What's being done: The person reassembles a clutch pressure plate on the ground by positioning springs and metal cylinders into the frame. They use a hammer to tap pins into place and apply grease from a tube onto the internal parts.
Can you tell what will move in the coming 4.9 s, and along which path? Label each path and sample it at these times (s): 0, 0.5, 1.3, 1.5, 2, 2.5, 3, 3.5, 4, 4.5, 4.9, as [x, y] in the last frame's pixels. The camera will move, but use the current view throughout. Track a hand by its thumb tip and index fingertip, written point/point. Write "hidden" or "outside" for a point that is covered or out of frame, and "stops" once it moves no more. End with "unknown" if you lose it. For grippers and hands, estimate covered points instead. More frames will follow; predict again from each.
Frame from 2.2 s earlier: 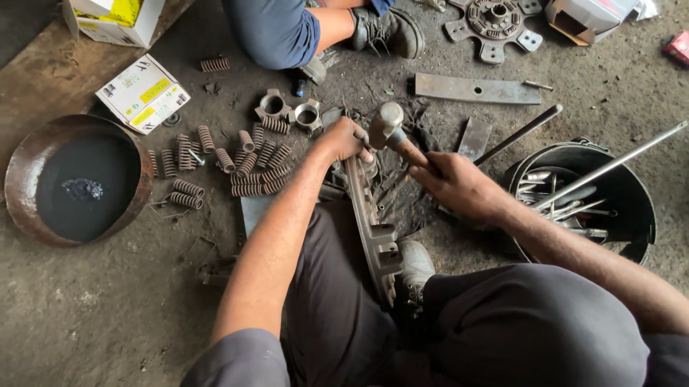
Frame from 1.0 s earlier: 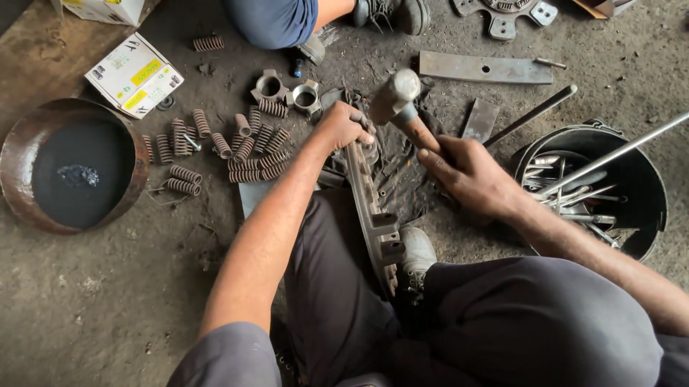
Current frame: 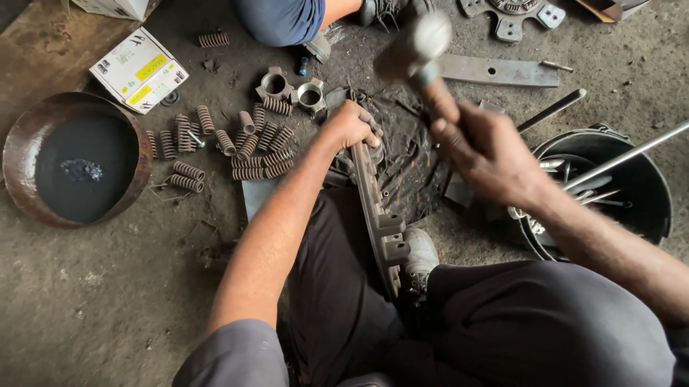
hammer with wooden handle: [437, 95] [532, 95] [456, 103] [445, 130] [468, 119] [430, 131] [435, 133] [467, 127] [448, 184] [476, 184] [476, 184]
ring-shaped clutch pressure plate: [376, 210] [369, 204] [370, 211] [371, 212] [369, 205] [367, 210] [367, 211] [364, 212] [362, 211] stops
steel punch rod: hidden hidden hidden hidden hidden hidden [351, 121] [351, 124] [354, 115] [351, 106] [356, 106]
left hand: [375, 145]/[376, 132] [367, 140]/[370, 130] [369, 151]/[369, 139] [370, 152]/[372, 138] [365, 144]/[365, 130] [366, 149]/[360, 136] [363, 147]/[360, 135] [356, 144]/[359, 133] [361, 128]/[361, 125] [356, 115]/[356, 116] [362, 114]/[362, 117]
right hand: [441, 131]/[436, 129] [428, 137]/[437, 146] [429, 146]/[432, 149] [412, 159]/[422, 165] [421, 146]/[429, 158] [405, 146]/[413, 159] [405, 149]/[413, 164] [403, 163]/[417, 177] [422, 211]/[434, 213] [373, 152]/[364, 155] [377, 153]/[369, 150]

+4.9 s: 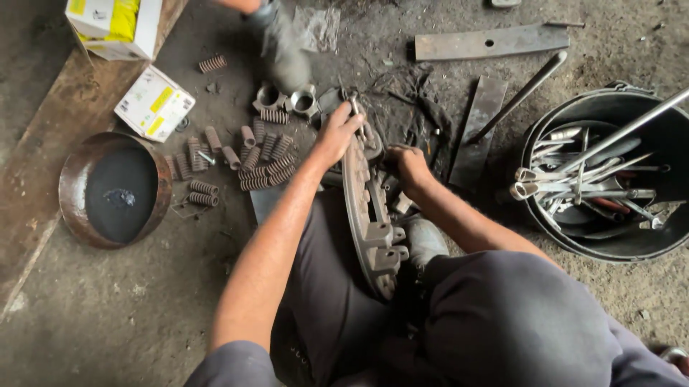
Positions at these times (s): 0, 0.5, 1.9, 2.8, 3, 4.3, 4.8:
ring-shaped clutch pressure plate: [368, 211] [373, 209] [366, 217] [385, 192] [382, 185] [366, 204] [365, 206]
steel punch rod: [355, 109] [362, 108] [310, 140] [316, 118] [333, 129] hidden hidden
left hand: [363, 116]/[364, 118] [367, 117]/[368, 116] [310, 131]/[314, 128] [330, 117]/[332, 116] [341, 125]/[347, 136] [372, 169]/[328, 158] [369, 169]/[326, 159]
right hand: [389, 150]/[382, 148] [370, 155]/[380, 131] [380, 216]/[374, 219] [385, 204]/[377, 212] [383, 190]/[372, 196] [386, 147]/[385, 136] [410, 138]/[405, 131]

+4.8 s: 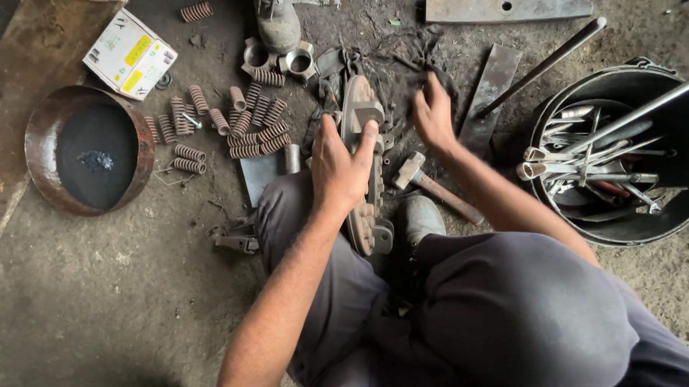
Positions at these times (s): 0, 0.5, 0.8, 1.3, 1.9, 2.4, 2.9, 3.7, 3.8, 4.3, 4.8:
ring-shaped clutch pressure plate: [366, 167] [358, 144] [351, 136] [368, 172] [345, 137] [346, 150] [351, 159] [352, 158] [349, 156] [356, 155] [364, 154]
steel punch rod: hidden hidden [271, 51] [280, 55] [291, 61] [294, 73] [292, 92] [308, 75] [318, 67] [350, 57] [362, 53]
short steel pin: hidden hidden hidden hidden [397, 157] [405, 191] [417, 182] [412, 168] [412, 168] [401, 166] [391, 172]
left hand: [373, 125]/[323, 113] [335, 63]/[307, 70] [289, 41]/[294, 47] [332, 108]/[339, 111] [303, 55]/[304, 60] [304, 66]/[314, 74] [301, 90]/[309, 94] [316, 77]/[327, 85] [326, 67]/[333, 80] [360, 57]/[358, 58] [369, 58]/[363, 48]
right hand: [416, 93]/[411, 84] [363, 178]/[352, 171] [361, 160]/[354, 159] [364, 126]/[351, 132] [397, 159]/[385, 161] [406, 192]/[396, 197] [417, 186]/[410, 183] [408, 179]/[408, 168] [406, 177]/[404, 167] [389, 176]/[392, 174] [387, 184]/[396, 173]

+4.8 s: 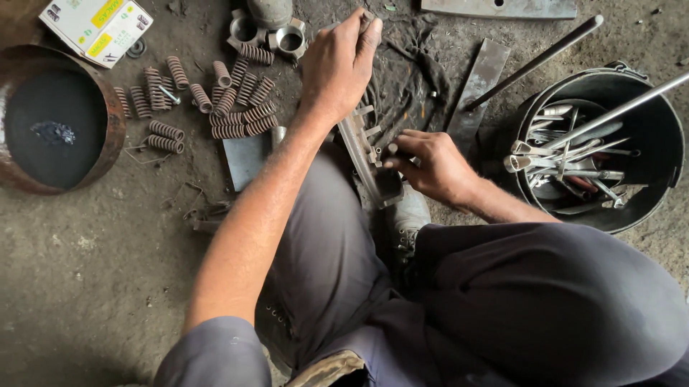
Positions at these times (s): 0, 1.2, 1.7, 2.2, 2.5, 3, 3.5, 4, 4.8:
hammer with wooden handle: hidden hidden [426, 168] [429, 165] [455, 160] [473, 143] [452, 127] [478, 109] [451, 185]
ring-shaped clutch pressure plate: [362, 131] [371, 124] [372, 115] [350, 119] [344, 127] [351, 113] [356, 113] [360, 110] [360, 117]
steel punch rod: [367, 18] [386, 9] outside [339, 1] [358, 21] [365, 16] [363, 12] [368, 14] [370, 18]
short steel pin: [392, 152] [396, 161] [396, 153] [373, 160] [375, 156] [379, 149] [387, 153] [389, 153] hidden
left hand: [376, 23]/[366, 13] [393, 14]/[385, 38] [382, 0]/[369, 28] [353, 3]/[349, 34] [367, 20]/[365, 36] [374, 17]/[365, 36] [370, 14]/[366, 32] [373, 16]/[368, 35] [378, 17]/[374, 41]
right hand: [388, 164]/[397, 153] [396, 175]/[400, 160] [434, 175]/[438, 173] [432, 182]/[440, 191] [452, 185]/[474, 205] [455, 198]/[457, 191] [443, 188]/[459, 191] [460, 175]/[469, 182] [444, 205]/[461, 219]

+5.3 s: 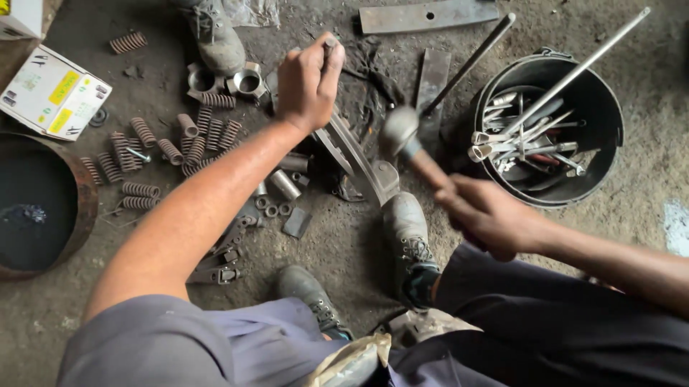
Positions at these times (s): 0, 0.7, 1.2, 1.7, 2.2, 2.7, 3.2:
hammer with wooden handle: [426, 167] [430, 149] [403, 88] [431, 83] [473, 89] [509, 98] [466, 112]
ring-shaped clutch pressure plate: [344, 140] [333, 122] [351, 134] [389, 144] [383, 154] [375, 137] [351, 134]
steel punch rod: [329, 45] [338, 15] [348, 37] [350, 68] [338, 65] [333, 46] [322, 69]
left hand: [339, 43]/[333, 63] [347, 13]/[346, 16] [357, 33]/[354, 47] [361, 62]/[363, 70] [353, 73]/[349, 55] [347, 42]/[345, 49] [339, 67]/[336, 69]
right hand: [431, 194]/[438, 208] [430, 182]/[439, 195] [405, 119]/[411, 130] [418, 95]/[429, 100] [465, 112]/[474, 120] [501, 120]/[505, 132] [464, 133]/[473, 144]

